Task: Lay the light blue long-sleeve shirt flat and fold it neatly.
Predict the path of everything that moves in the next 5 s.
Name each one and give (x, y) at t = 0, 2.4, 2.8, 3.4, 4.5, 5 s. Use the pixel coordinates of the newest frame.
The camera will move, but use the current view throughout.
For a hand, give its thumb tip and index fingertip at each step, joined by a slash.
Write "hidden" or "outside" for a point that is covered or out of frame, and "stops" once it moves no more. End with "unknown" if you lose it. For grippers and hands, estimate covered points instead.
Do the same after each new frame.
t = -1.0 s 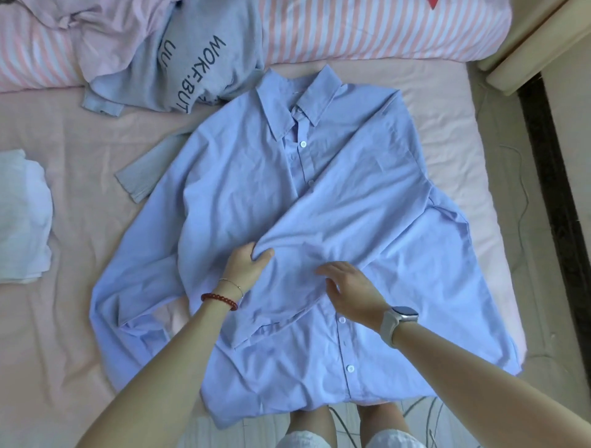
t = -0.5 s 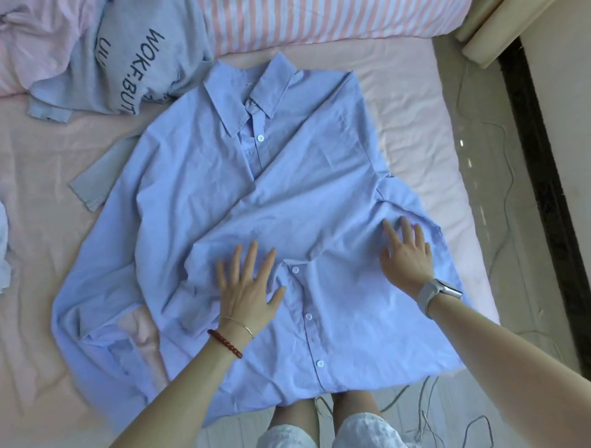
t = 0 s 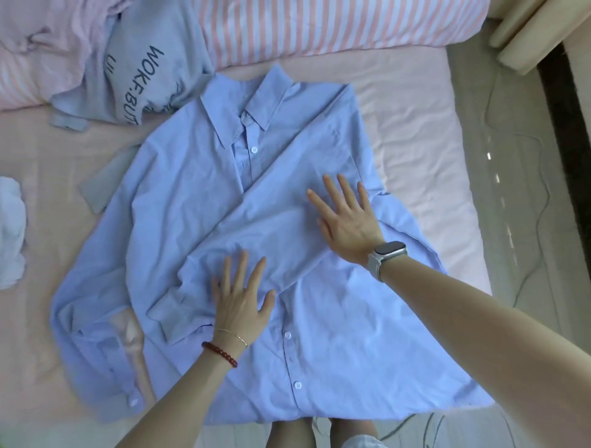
light blue button-up shirt: (268, 254) (156, 290) (193, 287) (233, 283) (274, 247) (271, 241)
left hand: (273, 291)/(261, 264) (63, 294)/(87, 282) unknown
right hand: (323, 217)/(314, 192) (65, 348)/(53, 358) (145, 342)/(138, 352) (335, 312)/(331, 303) (311, 271)/(317, 243) (289, 248)/(297, 227)

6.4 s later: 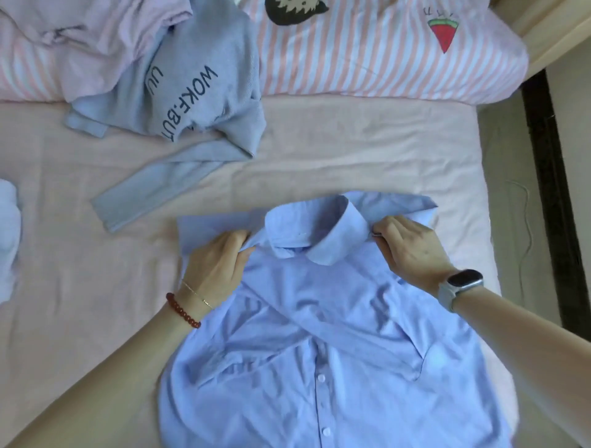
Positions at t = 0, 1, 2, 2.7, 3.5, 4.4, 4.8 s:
light blue button-up shirt: (323, 323) (324, 339) (310, 281) (301, 306) (300, 311) (285, 309) (277, 324)
left hand: (253, 240)/(244, 237) (231, 276)/(213, 251) (182, 169)/(174, 160) (179, 360)/(186, 366) (273, 301)/(269, 268) (354, 340)/(341, 307) (263, 301)/(277, 299)
right hand: (378, 227)/(377, 228) (385, 272)/(385, 247) (441, 162)/(447, 155) (428, 349)/(427, 346) (321, 294)/(317, 264) (442, 308)/(451, 314) (365, 314)/(375, 331)

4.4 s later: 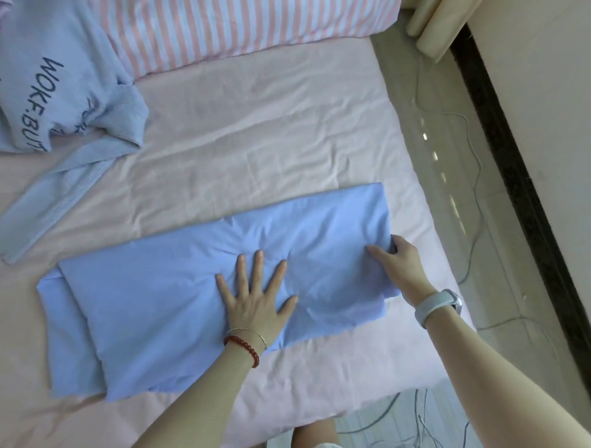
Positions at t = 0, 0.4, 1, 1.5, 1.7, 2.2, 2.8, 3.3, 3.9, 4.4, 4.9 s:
light blue button-up shirt: (226, 291) (182, 309) (152, 310) (151, 306) (148, 308) (144, 306) (149, 311) (151, 308) (100, 360) outside outside
left hand: (292, 301)/(278, 273) (171, 285)/(186, 280) (75, 311)/(91, 314) (62, 313)/(69, 309) (82, 352)/(83, 342) (50, 354)/(55, 344) (128, 301)/(115, 265) (54, 306)/(60, 315) outside outside outside
right hand: (368, 245)/(377, 248) (253, 266)/(253, 279) (146, 331)/(145, 306) (166, 310)/(170, 275) (176, 323)/(180, 287) (205, 379)/(212, 354) (158, 279)/(157, 248) (191, 299)/(219, 285) (145, 336)/(149, 337) outside outside

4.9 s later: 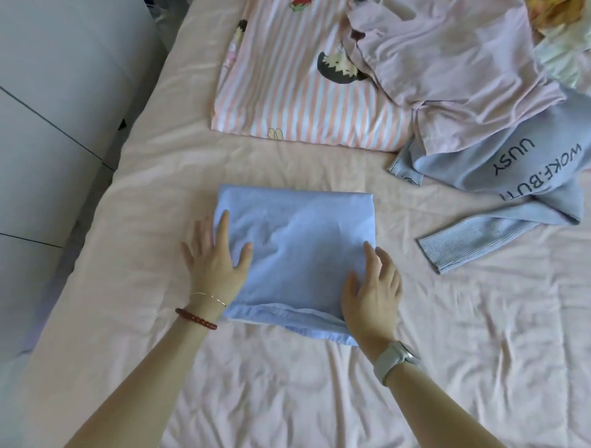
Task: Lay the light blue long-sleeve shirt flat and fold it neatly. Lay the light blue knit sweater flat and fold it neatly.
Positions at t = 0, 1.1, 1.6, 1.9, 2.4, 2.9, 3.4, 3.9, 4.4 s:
light blue knit sweater with lettering: (522, 162) (522, 162) (527, 160) (547, 185) outside outside (542, 309) outside outside
left hand: (247, 241)/(224, 214) (353, 249)/(346, 219) (480, 250)/(471, 229) unknown
right hand: (350, 276)/(364, 245) (417, 262)/(420, 231) (581, 315)/(573, 289) (589, 249)/(585, 253) outside outside outside outside outside

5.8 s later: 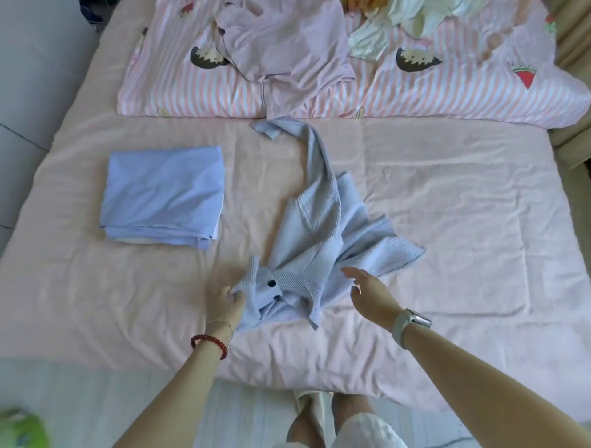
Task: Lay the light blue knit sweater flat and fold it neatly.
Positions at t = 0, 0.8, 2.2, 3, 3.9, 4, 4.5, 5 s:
light blue knit sweater with lettering: (323, 249) (304, 259) (396, 274) (363, 247) (363, 254) (362, 256) (363, 258) (363, 262)
left hand: (246, 291)/(241, 301) (209, 270)/(219, 273) (318, 120)/(324, 100) (304, 301)/(305, 310) (331, 344)/(335, 310) (318, 358)/(327, 323) (318, 336)/(310, 335) (413, 273)/(412, 256)
right hand: (356, 287)/(342, 266) (357, 212)/(347, 207) outside (424, 311)/(445, 316) (421, 353)/(416, 321) (423, 378)/(408, 343) (449, 359)/(444, 355) (506, 303)/(502, 308)

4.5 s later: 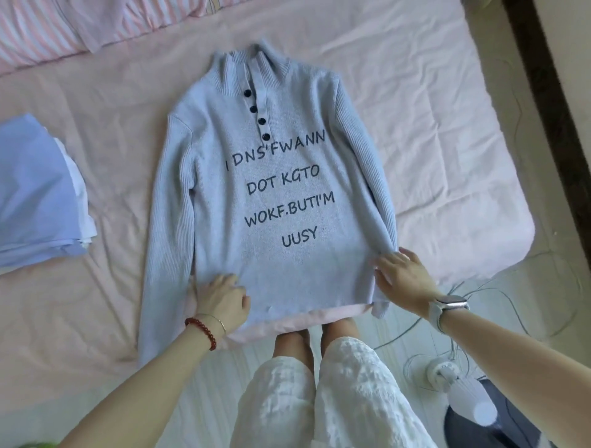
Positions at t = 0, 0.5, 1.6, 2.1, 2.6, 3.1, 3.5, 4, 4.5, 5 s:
light blue knit sweater with lettering: (277, 194) (277, 199) (308, 164) (334, 163) (283, 197) (271, 197) (272, 194) (263, 190) (265, 192) (275, 196)
left hand: (248, 295)/(243, 295) (325, 196)/(322, 176) (407, 84)/(409, 76) (358, 58)/(366, 64) (216, 212)/(221, 217) (237, 252)/(236, 257) (164, 279)/(155, 284) (154, 261)/(162, 256) (196, 196)/(215, 185) (241, 156)/(232, 150)
right hand: (377, 271)/(373, 267) (423, 195)/(421, 201) (500, 94)/(503, 98) (500, 50)/(503, 56) (292, 272)/(275, 252) (300, 223)/(290, 199) (245, 244)/(236, 231) (197, 243)/(208, 244) (229, 232)/(232, 244) (340, 233)/(355, 248)

